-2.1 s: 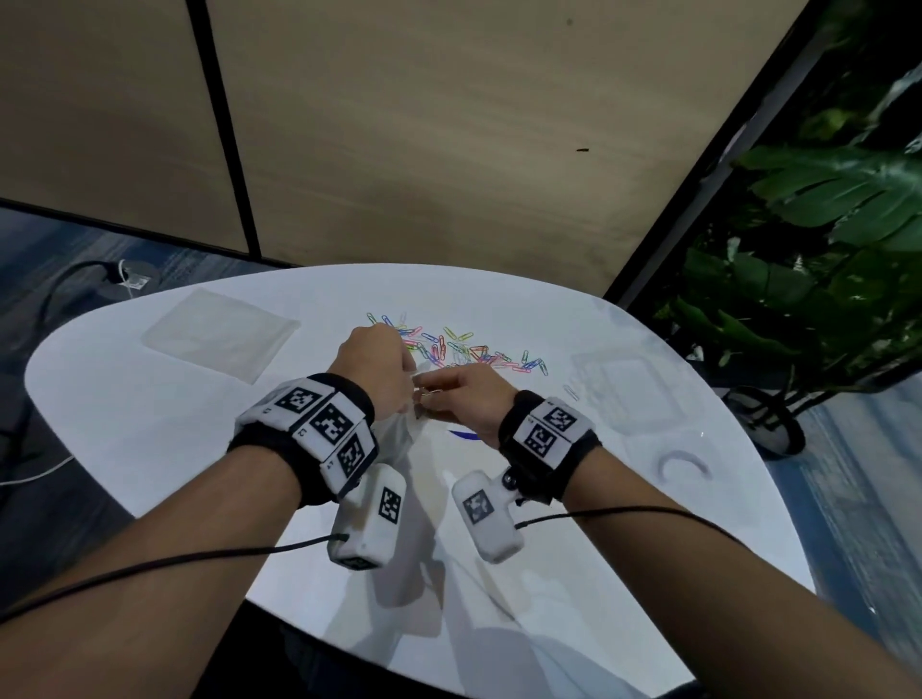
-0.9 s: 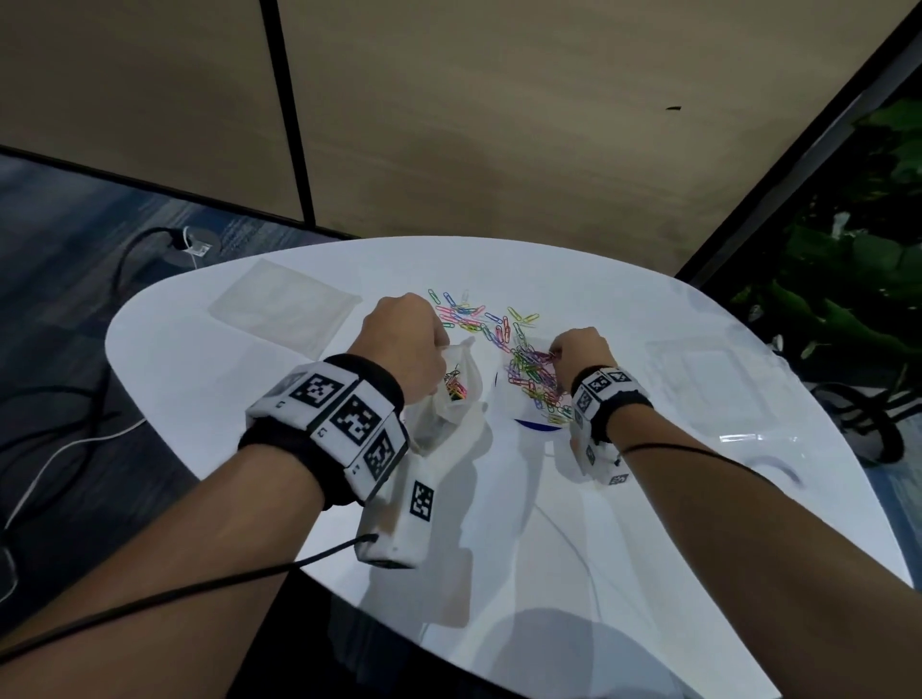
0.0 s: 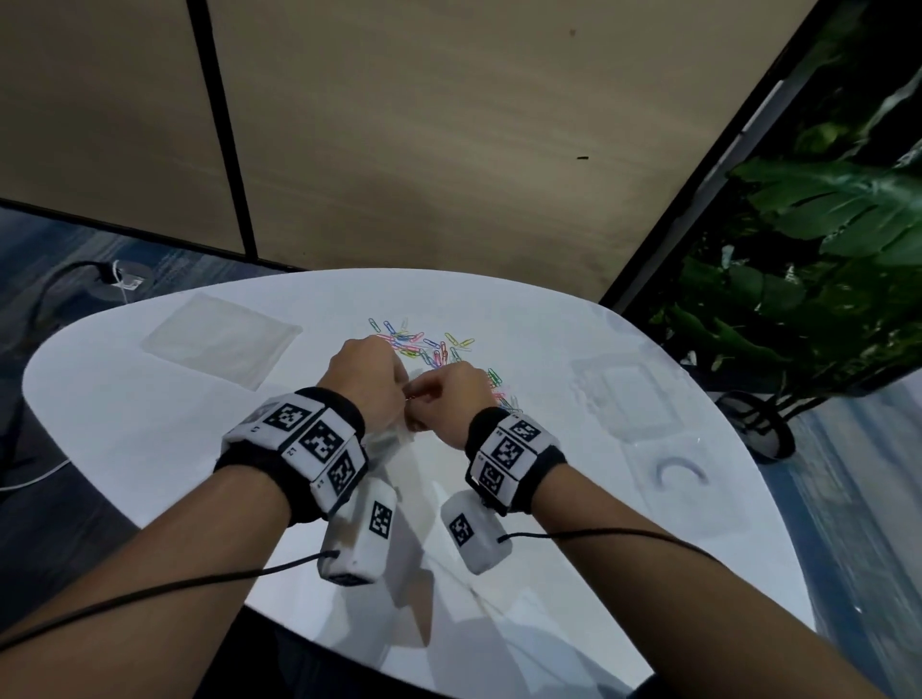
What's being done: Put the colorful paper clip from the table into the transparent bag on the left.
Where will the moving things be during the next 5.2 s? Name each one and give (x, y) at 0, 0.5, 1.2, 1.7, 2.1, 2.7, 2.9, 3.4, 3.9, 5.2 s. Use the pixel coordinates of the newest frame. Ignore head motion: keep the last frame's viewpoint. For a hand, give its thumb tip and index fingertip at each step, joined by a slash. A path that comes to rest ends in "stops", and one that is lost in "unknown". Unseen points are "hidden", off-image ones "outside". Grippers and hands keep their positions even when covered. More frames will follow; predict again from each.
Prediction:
transparent plastic bag: (389, 440) (380, 420) (382, 419) (393, 417) (383, 437) (382, 436) (379, 434) (372, 418) (377, 418) (309, 394)
pile of colorful paper clips: (444, 353) (444, 353) (444, 380) (422, 356) (422, 356) (422, 356) (422, 356) (422, 356) (424, 371) (375, 337)
left hand: (394, 386)/(407, 387) (358, 379)/(378, 374) (362, 377)/(381, 373) (385, 388)/(393, 386) (384, 387)/(398, 389) (380, 383)/(395, 382) (380, 378)/(391, 380) (350, 377)/(367, 377) (358, 376)/(374, 376) (287, 354)/(309, 354)
right hand: (416, 405)/(403, 397) (502, 449)/(521, 404) (500, 393)/(499, 392) (414, 386)/(410, 379) (401, 400)/(386, 393) (400, 404)/(386, 400) (403, 405)/(384, 402) (466, 414)/(500, 388) (487, 392)/(487, 398) (398, 349)/(404, 323)

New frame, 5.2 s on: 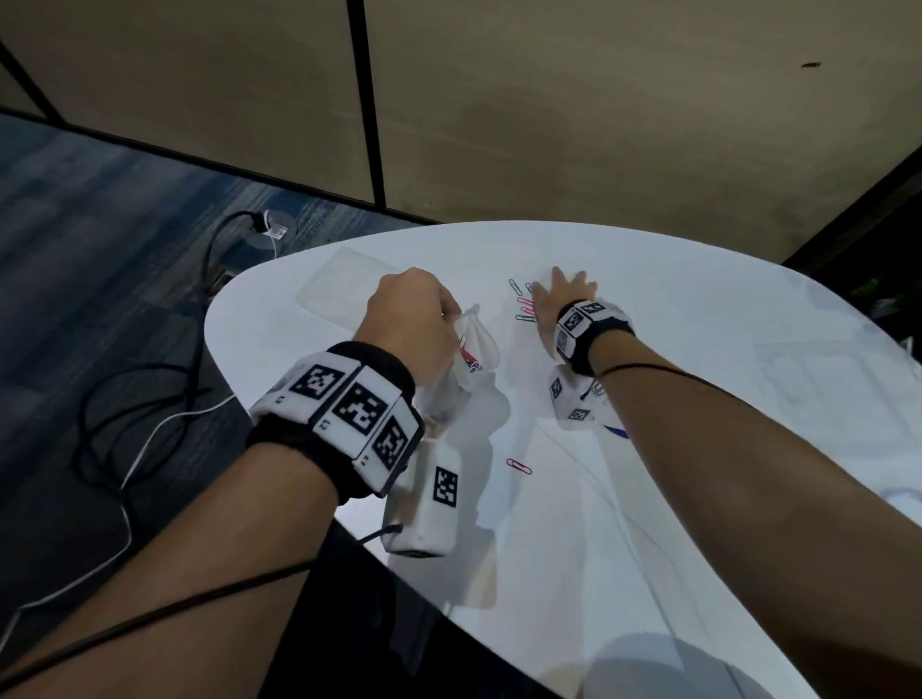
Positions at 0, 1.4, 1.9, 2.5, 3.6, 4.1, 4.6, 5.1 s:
transparent plastic bag: (461, 369) (462, 374) (469, 374) (485, 377) (476, 374) (473, 373) (483, 372) (535, 381)
pile of colorful paper clips: (527, 306) (551, 346) (591, 331) (593, 363) (603, 322) (603, 322) (600, 338) (636, 393)
left hand: (441, 324)/(462, 324) (436, 326)/(457, 322) (445, 330)/(462, 325) (459, 334)/(481, 336) (454, 327)/(472, 327) (453, 340)/(467, 329) (458, 337)/(479, 338) (509, 341)/(524, 349)
right hand: (540, 316)/(545, 285) (549, 291)/(533, 287) (546, 373)/(527, 338) (599, 345)/(599, 342) (536, 355)/(504, 351) (559, 483)/(528, 440) (610, 367)/(607, 377) (605, 334)/(604, 323)

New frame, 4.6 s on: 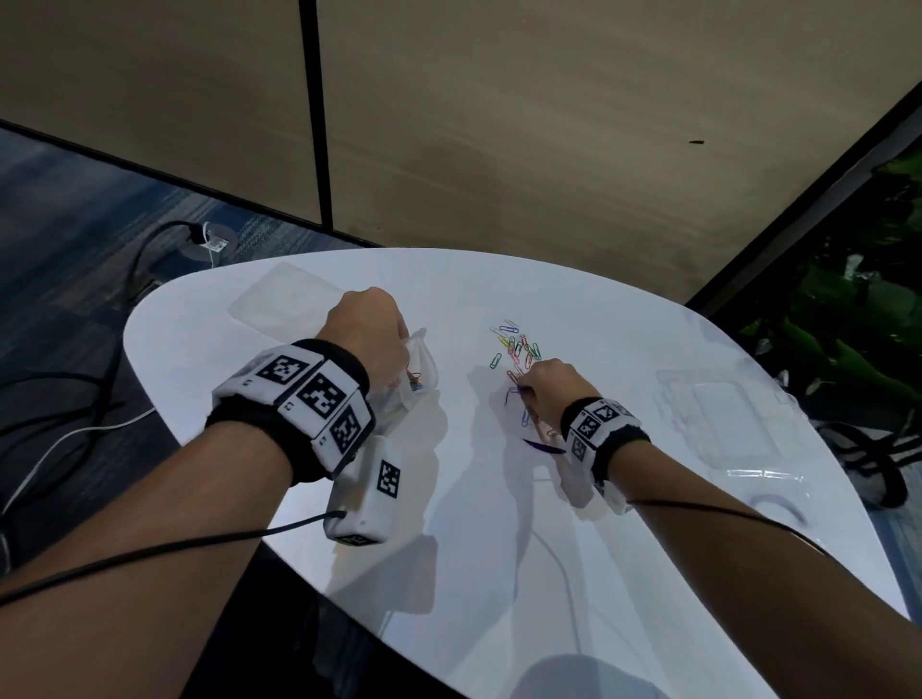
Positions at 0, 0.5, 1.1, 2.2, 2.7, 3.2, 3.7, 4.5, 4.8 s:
transparent plastic bag: (409, 383) (456, 392) (442, 391) (440, 385) (440, 396) (440, 383) (447, 391) (449, 407) (449, 400)
pile of colorful paper clips: (519, 357) (539, 402) (539, 402) (539, 402) (539, 402) (531, 404) (526, 405) hidden hidden
left hand: (386, 349)/(407, 352) (433, 355)/(447, 363) (427, 345)/(445, 348) (423, 344)/(438, 342) (432, 345)/(448, 348) (421, 344)/(433, 343) (429, 354)/(443, 354) (451, 355)/(463, 358) (443, 352)/(454, 352)
right hand: (531, 386)/(529, 396) (520, 352)/(520, 343) (525, 333)/(499, 330) (543, 362)/(542, 357) (471, 365)/(449, 355) (496, 381)/(491, 351) (547, 410)/(538, 417) (471, 374)/(463, 363) (489, 367)/(458, 366)

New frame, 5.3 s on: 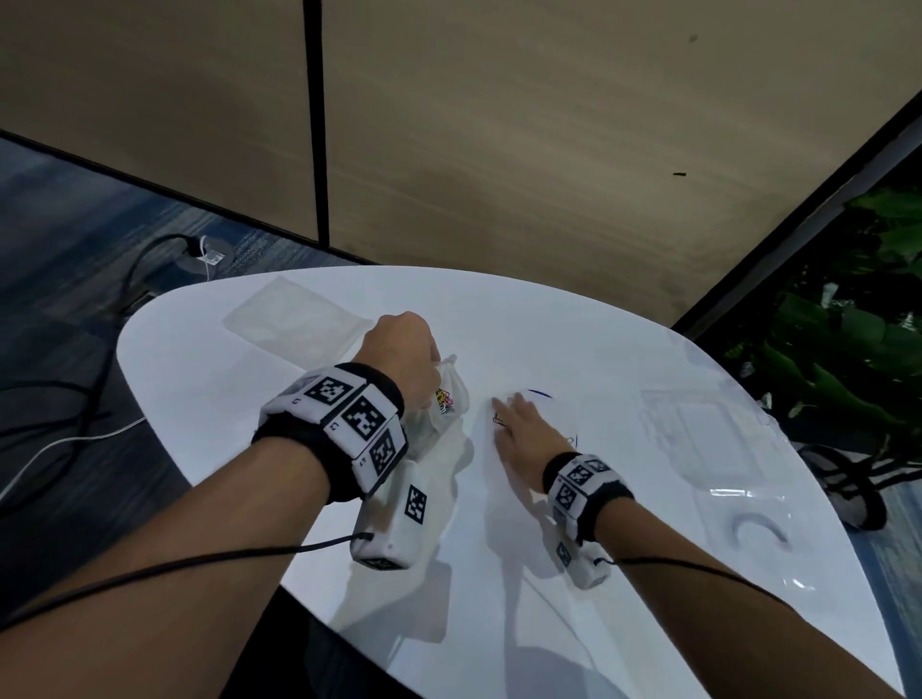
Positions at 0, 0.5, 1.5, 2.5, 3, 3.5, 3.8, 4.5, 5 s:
transparent plastic bag: (439, 405) (444, 408) (433, 412) (450, 415) (443, 436) (449, 421) (449, 423) stops
pile of colorful paper clips: hidden (525, 468) (532, 474) (532, 474) (532, 474) (539, 472) (534, 463) (520, 458) (461, 418)
left hand: (422, 372)/(434, 365) (428, 371)/(438, 368) (416, 370)/(430, 367) (435, 384)/(444, 378) (454, 379)/(459, 383) (435, 385)/(444, 379) (436, 388)/(447, 381) (435, 390)/(448, 379) (439, 383)/(455, 384)
right hand: (504, 429)/(502, 398) (523, 446)/(522, 455) (483, 418)/(472, 398) (539, 442)/(532, 435) (469, 418)/(445, 410) (532, 507)/(548, 465) (553, 470)/(545, 459) (532, 462)/(521, 470) (506, 423)/(509, 416)

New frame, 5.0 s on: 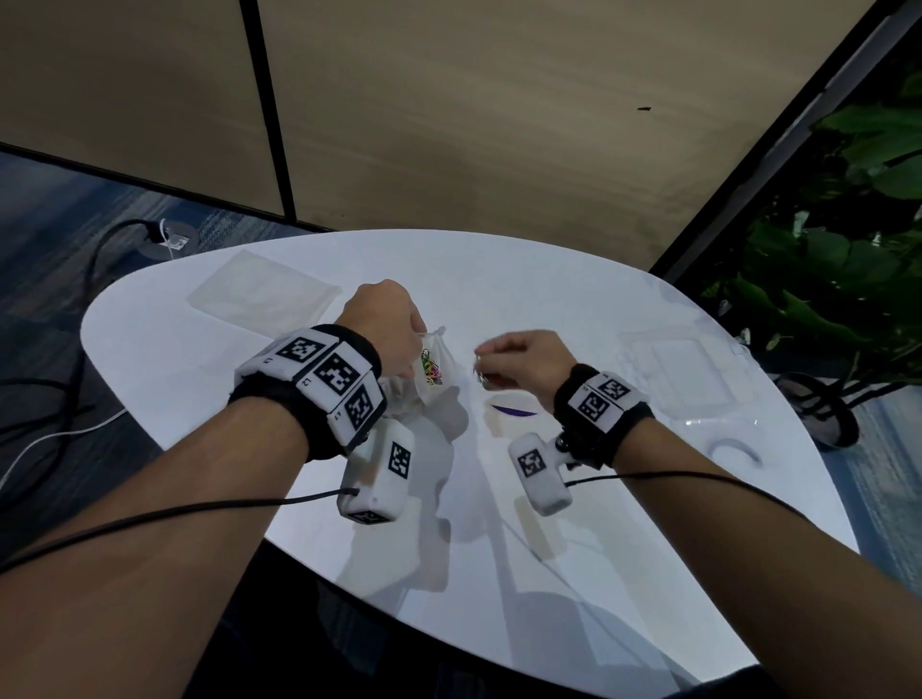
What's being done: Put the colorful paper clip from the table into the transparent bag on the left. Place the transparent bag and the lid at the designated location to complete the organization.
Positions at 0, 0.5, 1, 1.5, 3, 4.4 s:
transparent plastic bag: (428, 375) (424, 374) (425, 399) (446, 396) (475, 371) (475, 371)
pile of colorful paper clips: (431, 369) (424, 371) (418, 400) (446, 402) hidden hidden
clear plastic tray: (680, 372) (680, 372) (680, 372) (680, 372) (574, 416) (552, 420)
clear plastic lid with handle: (733, 455) (733, 455) (733, 455) (733, 455) (733, 444) (581, 409)
left hand: (406, 337)/(423, 337) (402, 325)/(426, 341) (451, 336)/(442, 340) (422, 333)/(417, 338) (580, 412)/(587, 418) (536, 411)/(519, 368)
right hand: (479, 372)/(481, 365) (455, 363)/(440, 337) (446, 347)/(445, 367) (500, 366)/(496, 377) (715, 434)/(733, 411) (632, 395)/(636, 392)

